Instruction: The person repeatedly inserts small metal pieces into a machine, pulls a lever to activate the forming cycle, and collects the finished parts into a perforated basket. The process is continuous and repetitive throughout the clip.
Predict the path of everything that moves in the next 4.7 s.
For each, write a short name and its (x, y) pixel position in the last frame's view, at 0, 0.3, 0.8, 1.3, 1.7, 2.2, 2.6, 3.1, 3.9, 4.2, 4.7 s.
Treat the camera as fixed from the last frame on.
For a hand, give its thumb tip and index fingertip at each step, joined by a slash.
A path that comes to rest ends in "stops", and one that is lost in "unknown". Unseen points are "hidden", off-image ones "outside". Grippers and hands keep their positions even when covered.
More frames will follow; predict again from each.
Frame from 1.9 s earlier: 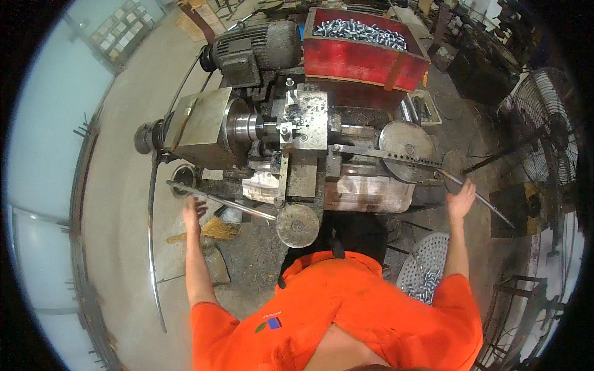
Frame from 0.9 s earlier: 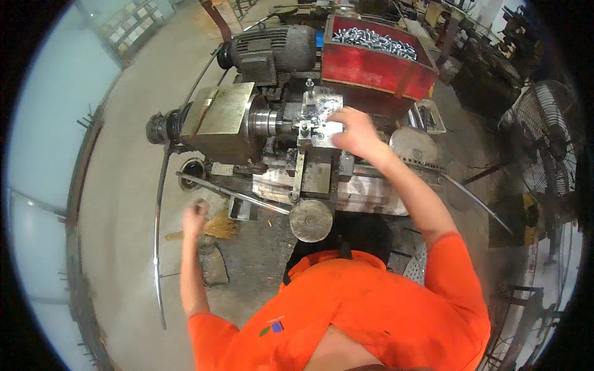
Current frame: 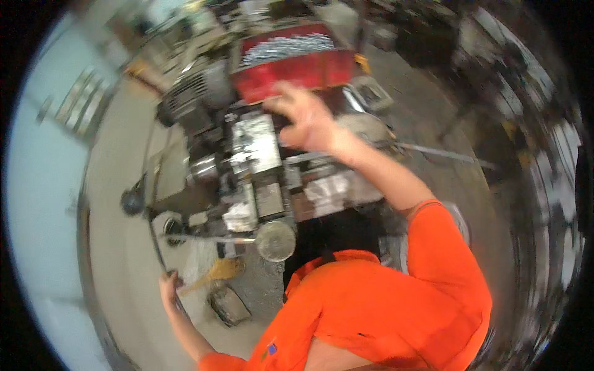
long curved steel clamp lever: (160, 260) (156, 269) (158, 267) (173, 293) (173, 293) (173, 293) (173, 293) (157, 289) (156, 284) stops
steel feed lever on large disc: (445, 154) (445, 154) (445, 154) (445, 154) (445, 154) (445, 154) (445, 154) (445, 154) (445, 154) (452, 155) (409, 203)
small metal piece: hidden hidden hidden (319, 205) (275, 222) (240, 180) (227, 164) stops
left hand: (175, 272)/(174, 271) (168, 275)/(168, 275) (170, 273)/(172, 274) (248, 215)/(256, 220) (270, 221)/(274, 231) (201, 239)/(202, 235) (181, 309)/(177, 309) (168, 314)/(166, 315) (220, 256)/(216, 253) (203, 258)/(197, 256) (188, 232)/(194, 236)
right hand: (288, 133)/(272, 106) (390, 237)/(393, 225) (433, 240)/(437, 240) (336, 215)/(326, 207) (289, 241)/(276, 232) (247, 188)/(243, 181) (232, 167)/(230, 165) (232, 169)/(234, 164) (365, 166)/(358, 151) (445, 158)/(447, 149) (415, 227)/(418, 223)

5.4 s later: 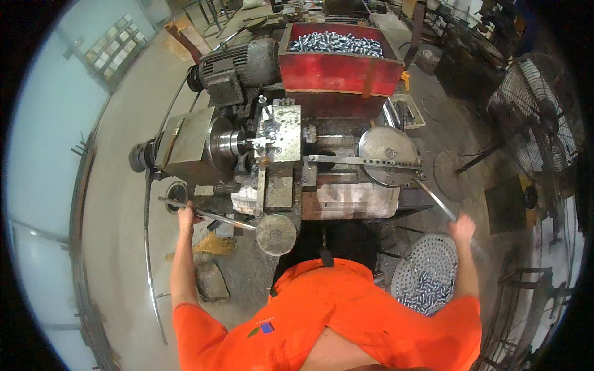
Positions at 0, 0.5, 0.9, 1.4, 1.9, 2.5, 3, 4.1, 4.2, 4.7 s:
long curved steel clamp lever: (147, 243) (147, 243) (147, 243) (149, 241) (141, 230) (161, 236) (162, 219) (160, 229) (162, 232) (171, 235)
steel feed lever on large disc: (451, 216) (467, 198) stops
left hand: (191, 198)/(195, 205) (224, 223)/(214, 225) (228, 231)/(219, 229) (156, 241)/(149, 235) (142, 253)/(139, 257) (175, 261)/(170, 265) (171, 235)/(170, 235) (168, 238)/(171, 239) (169, 239)/(172, 241) (175, 244)/(171, 242)
right hand: (451, 223)/(459, 218) (411, 229)/(420, 213) (391, 202)/(388, 188) (255, 148)/(254, 139) (247, 154)/(249, 145) (245, 153)/(246, 147) (319, 108)/(309, 84) (416, 274)/(423, 273) (421, 268)/(424, 270) (346, 165)/(336, 156)

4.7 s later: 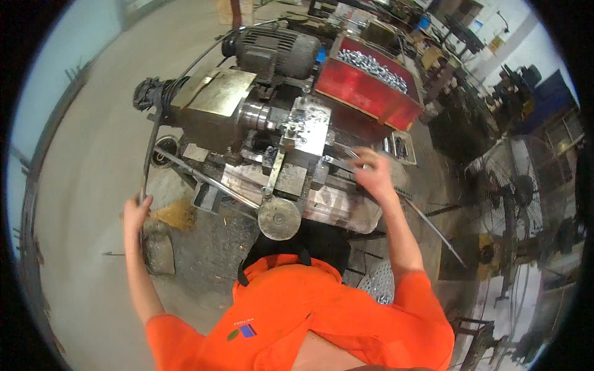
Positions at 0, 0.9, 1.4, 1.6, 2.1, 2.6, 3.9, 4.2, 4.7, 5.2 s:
long curved steel clamp lever: (144, 190) (144, 216) (112, 183) (116, 188) (116, 188) (116, 188) (116, 188) (116, 188) (122, 183) (104, 186)
steel feed lever on large disc: (438, 230) (438, 230) (438, 230) (438, 230) (439, 238) (386, 255) (440, 229) stops
small metal piece: (351, 153) (309, 133) (286, 123) (271, 124) (271, 124) (271, 124) (271, 124) (271, 124) (274, 124) hidden
left hand: (149, 201)/(144, 198) (136, 242)/(131, 242) (110, 198)/(105, 194) (175, 199)/(169, 194) (185, 188)/(180, 182) (180, 157)/(180, 161) (202, 195)/(192, 198) (201, 202)/(193, 198) (123, 193)/(117, 184) (98, 211)/(96, 217)
right hand: (359, 173)/(352, 163) (276, 123)/(284, 120) (284, 131)/(282, 123) (324, 156)/(318, 142) (428, 237)/(435, 230) (381, 282)/(383, 278) (380, 252)/(387, 242) (387, 230)/(389, 219) (281, 130)/(281, 123) (264, 129)/(266, 122)

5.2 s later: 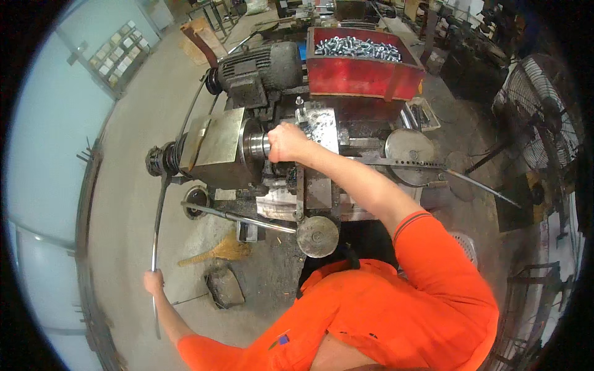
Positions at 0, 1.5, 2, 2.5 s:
long curved steel clamp lever: (155, 246) (160, 226) (171, 222) (186, 228)
left hand: (156, 270)/(155, 276) (178, 240)/(178, 241) (185, 238)/(187, 239) (197, 243)/(194, 242)
right hand: (277, 154)/(277, 146) (431, 284)/(434, 283) (429, 276)/(430, 278) (431, 207)/(425, 196)

